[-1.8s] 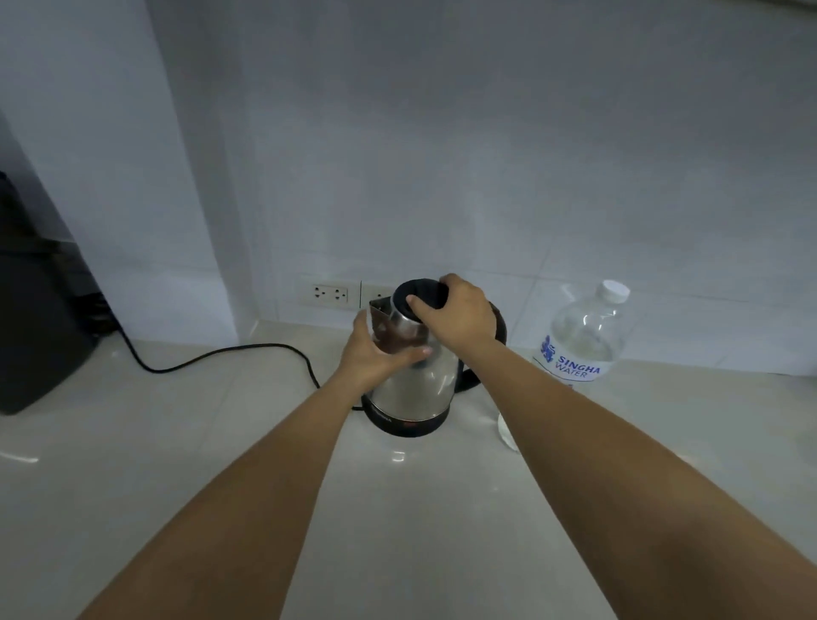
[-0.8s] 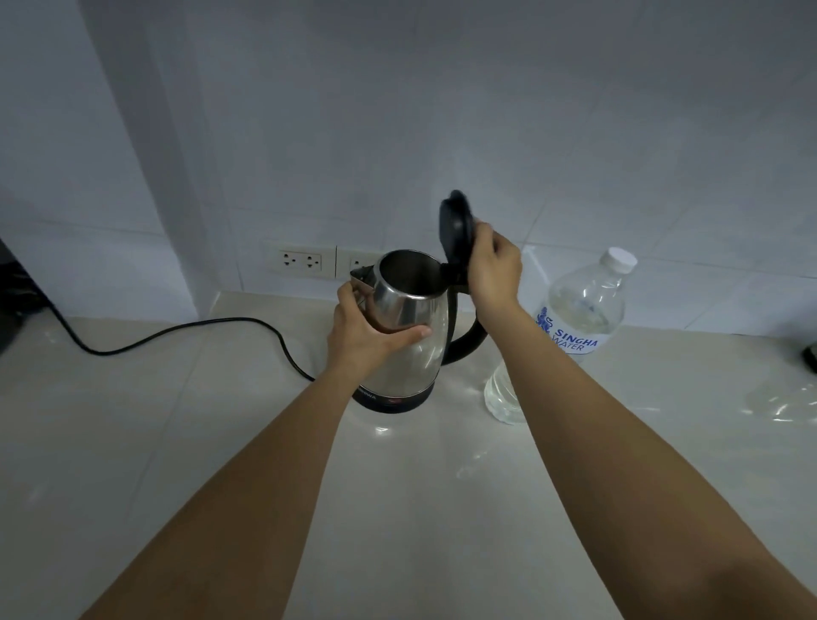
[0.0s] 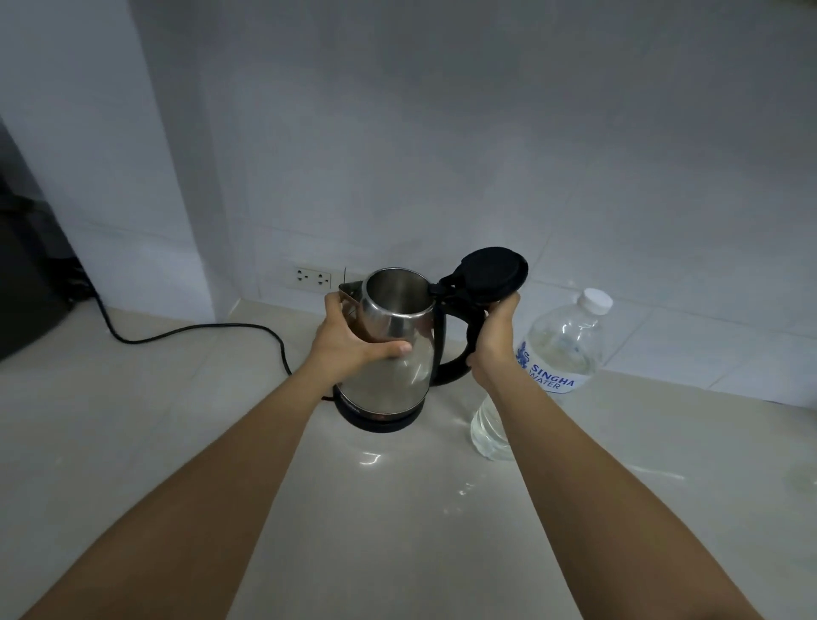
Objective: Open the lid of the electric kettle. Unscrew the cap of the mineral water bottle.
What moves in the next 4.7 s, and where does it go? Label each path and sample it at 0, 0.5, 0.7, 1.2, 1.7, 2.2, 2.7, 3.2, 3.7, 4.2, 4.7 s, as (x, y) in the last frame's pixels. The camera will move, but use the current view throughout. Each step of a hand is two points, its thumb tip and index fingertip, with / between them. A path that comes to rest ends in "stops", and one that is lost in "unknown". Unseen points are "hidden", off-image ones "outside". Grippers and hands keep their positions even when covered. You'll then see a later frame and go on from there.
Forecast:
stainless steel electric kettle with black lid: (389, 348) (390, 440) (385, 471) (386, 482) (406, 488) stops
clear Singha water bottle: (546, 375) (546, 375) (546, 375) (546, 375) (546, 375) (544, 381) (541, 381) (541, 382) (550, 400) (615, 479) (607, 503)
white bottle cap: (595, 302) (595, 302) (595, 302) (595, 302) (595, 302) (599, 299) (602, 298) (604, 303) (621, 317) (618, 464) (469, 572)
left hand: (409, 344)/(355, 294) (420, 446)/(337, 380) (415, 477)/(331, 413) (418, 497)/(331, 423) (493, 319)/(466, 277) (607, 305)/(605, 298) (622, 315)/(584, 296) (602, 307)/(607, 301) (641, 317)/(595, 309) (643, 471)/(595, 447) (484, 591)/(463, 528)
right hand: (506, 287)/(474, 293) (530, 345)/(487, 349) (523, 368)/(484, 379) (517, 384)/(476, 392) (556, 410)/(560, 410) (499, 389)/(552, 362) (497, 391)/(546, 368) (499, 392)/(551, 371) (508, 403)/(576, 383) (547, 478)/(632, 456) (555, 507)/(632, 487)

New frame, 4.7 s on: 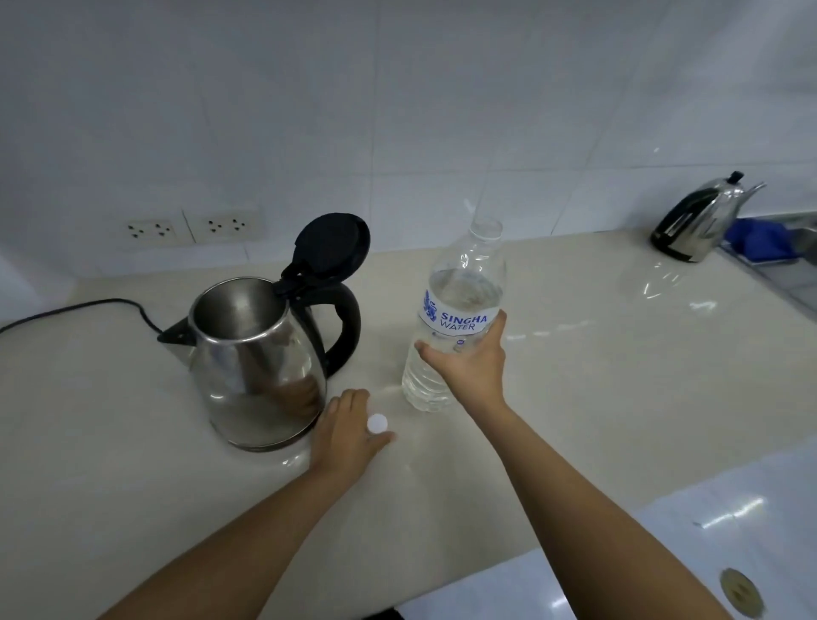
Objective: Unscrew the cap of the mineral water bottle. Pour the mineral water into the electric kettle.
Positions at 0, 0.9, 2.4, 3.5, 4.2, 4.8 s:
clear Singha water bottle: (454, 322) (401, 307) (399, 396) (404, 395) (414, 389) (415, 391)
left hand: (394, 433)/(368, 397) (277, 376)/(166, 316) (276, 375)/(204, 351) stops
right hand: (419, 341)/(475, 306) (368, 338)/(416, 248) (367, 416)/(365, 354) (363, 414)/(361, 350) stops

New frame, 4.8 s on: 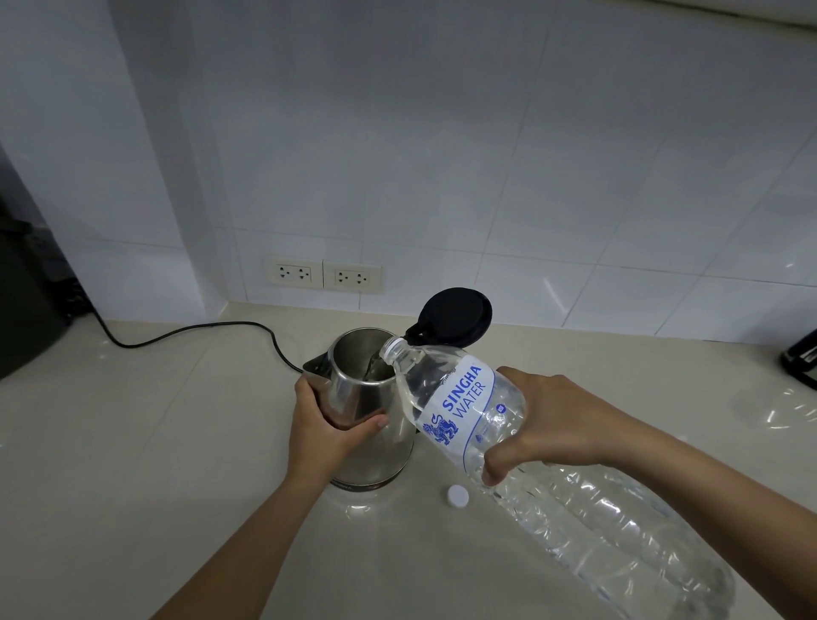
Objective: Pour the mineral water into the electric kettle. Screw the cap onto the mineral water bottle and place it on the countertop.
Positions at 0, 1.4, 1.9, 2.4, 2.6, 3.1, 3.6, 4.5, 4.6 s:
clear Singha water bottle: (543, 469) (548, 461) (547, 460) (541, 460) (539, 463) (508, 430) (569, 426) (565, 449) (566, 449)
white bottle cap: (457, 496) (457, 496) (457, 496) (457, 496) (457, 496) (457, 496) (463, 497) (640, 352) (644, 352)
left hand: (387, 420)/(333, 384) (389, 421)/(333, 386) (388, 421)/(334, 385) (391, 421)/(333, 382) (390, 421)/(328, 372) (422, 426)/(379, 359) (466, 491)/(476, 444) (652, 363)/(643, 339) (664, 368)/(646, 344)
right hand: (480, 477)/(474, 410) (484, 470)/(480, 403) (482, 467)/(476, 400) (479, 468)/(474, 400) (477, 471)/(473, 403) (476, 452)/(488, 375) (522, 439)/(589, 401) (513, 454)/(593, 425) (514, 454)/(592, 426)

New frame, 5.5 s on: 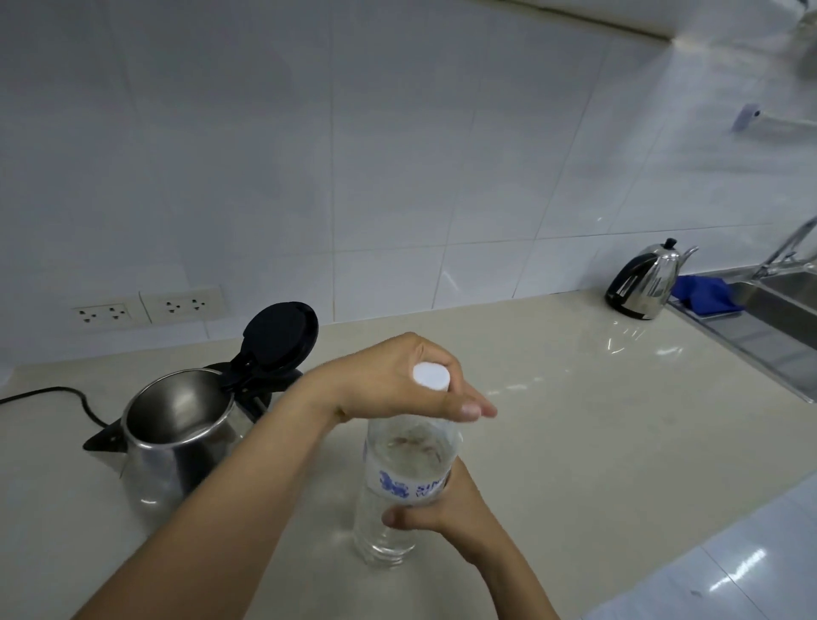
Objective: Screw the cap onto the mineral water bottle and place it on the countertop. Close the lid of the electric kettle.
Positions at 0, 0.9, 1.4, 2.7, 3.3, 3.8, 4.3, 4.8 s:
stainless steel electric kettle with black lid: (181, 450) (181, 450) (197, 461) (189, 471) (193, 470) (192, 460) (177, 345) (193, 343)
clear Singha water bottle: (406, 473) (371, 362) (371, 354) stops
white bottle cap: (431, 376) (380, 277) stops
left hand: (478, 419)/(457, 417) (235, 456)/(109, 436) (218, 474)/(141, 436) (209, 473)/(138, 439) (212, 472)/(141, 445) (201, 467)/(139, 424) (177, 336)/(127, 304) (191, 332)/(152, 306)
right hand: (386, 524)/(399, 443) (336, 376)/(386, 343) (347, 387)/(396, 364) (155, 378)/(194, 358) (128, 390)/(200, 360) (281, 355)/(265, 385) (272, 264)/(256, 290) (274, 270)/(258, 293)

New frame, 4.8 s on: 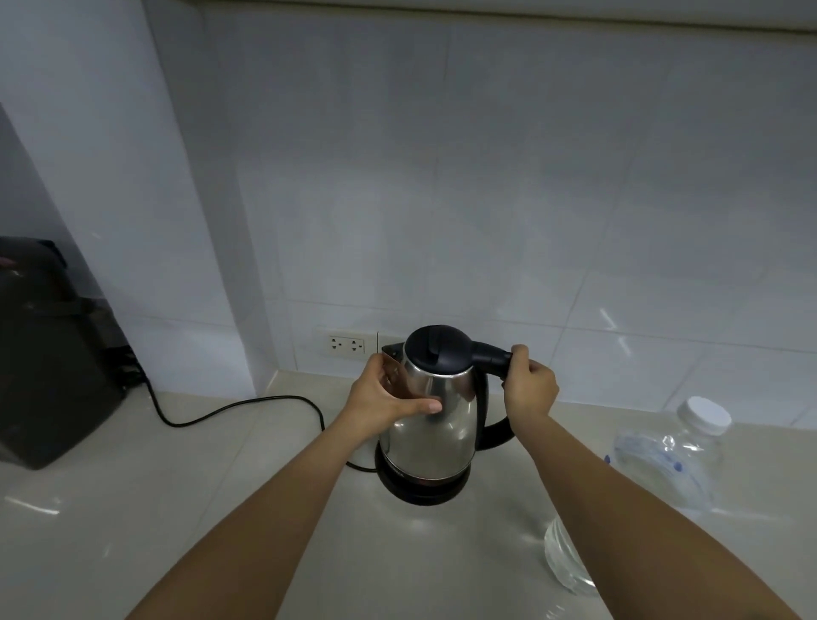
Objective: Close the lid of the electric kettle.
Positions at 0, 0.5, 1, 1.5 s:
left hand: (440, 403)/(404, 362) (441, 417)/(399, 375) (439, 416)/(394, 375) (442, 419)/(397, 382)
right hand: (519, 349)/(502, 373) (519, 358)/(499, 370) (510, 361)/(498, 371) (522, 360)/(517, 363)

